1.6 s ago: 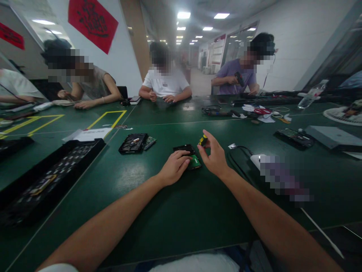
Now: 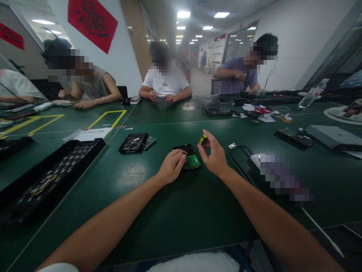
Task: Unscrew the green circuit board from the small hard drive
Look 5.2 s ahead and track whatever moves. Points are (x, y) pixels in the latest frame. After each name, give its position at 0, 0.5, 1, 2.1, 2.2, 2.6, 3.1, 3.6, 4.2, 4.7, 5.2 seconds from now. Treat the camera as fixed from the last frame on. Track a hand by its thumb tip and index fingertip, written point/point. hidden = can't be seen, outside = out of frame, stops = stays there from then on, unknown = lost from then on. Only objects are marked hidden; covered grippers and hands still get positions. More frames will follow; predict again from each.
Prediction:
left hand: (185, 156)/(188, 161) (193, 168)/(194, 156) (192, 169)/(194, 157) stops

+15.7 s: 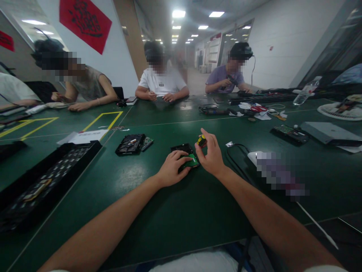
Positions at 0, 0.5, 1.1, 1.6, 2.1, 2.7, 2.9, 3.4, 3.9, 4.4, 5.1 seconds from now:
yellow and black screwdriver: (201, 141) (201, 140) (202, 139) (201, 140) (200, 140) (202, 140) (201, 139) (208, 138) (215, 136) (211, 140) hidden
right hand: (197, 146)/(202, 128) (196, 146)/(200, 129) (199, 145)/(205, 127) (199, 145)/(201, 128) (198, 145)/(200, 129) (198, 145)/(202, 128) (199, 145)/(202, 128) (204, 142)/(210, 126) (210, 137)/(213, 124) (208, 139)/(207, 135) (203, 141)/(203, 144)

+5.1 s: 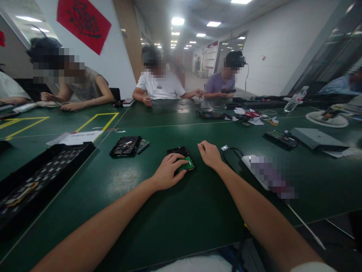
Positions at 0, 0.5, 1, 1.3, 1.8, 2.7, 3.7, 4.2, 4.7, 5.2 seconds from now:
left hand: (185, 171)/(190, 162) (185, 171)/(190, 163) (185, 171)/(190, 163) (185, 171)/(190, 162) (185, 171)/(190, 163) (182, 164)/(187, 161) (175, 156)/(177, 159) (179, 160)/(179, 160) stops
right hand: (199, 144)/(199, 147) (202, 144)/(200, 147) (199, 143)/(198, 142) (197, 143)/(198, 143) (197, 144)/(197, 144) (198, 154)/(198, 154) (194, 160)/(195, 160) (194, 161)/(194, 162) (194, 163)/(193, 164) (193, 164)/(192, 164)

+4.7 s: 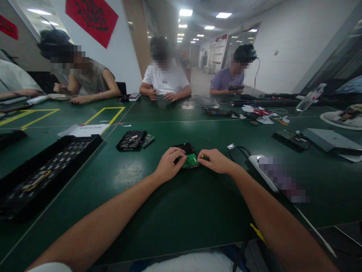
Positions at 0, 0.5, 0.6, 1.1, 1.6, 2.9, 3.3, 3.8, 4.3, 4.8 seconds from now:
yellow and black screwdriver: (204, 157) (204, 156) (204, 157) (204, 156) (204, 156) (211, 144) (216, 137) (213, 140) stops
left hand: (186, 157)/(187, 158) (185, 156)/(186, 158) (185, 156)/(186, 158) (186, 158)/(186, 158) (186, 158)/(186, 158) (191, 166)/(191, 157) (192, 172)/(192, 156) (192, 170)/(191, 157) stops
right hand: (199, 160)/(199, 160) (199, 160)/(198, 160) (199, 160)/(198, 160) (200, 158)/(200, 159) (199, 159)/(199, 159) (207, 144)/(204, 140) (210, 139)/(212, 130) (208, 142)/(210, 130) (205, 143)/(210, 132) (204, 144)/(209, 132)

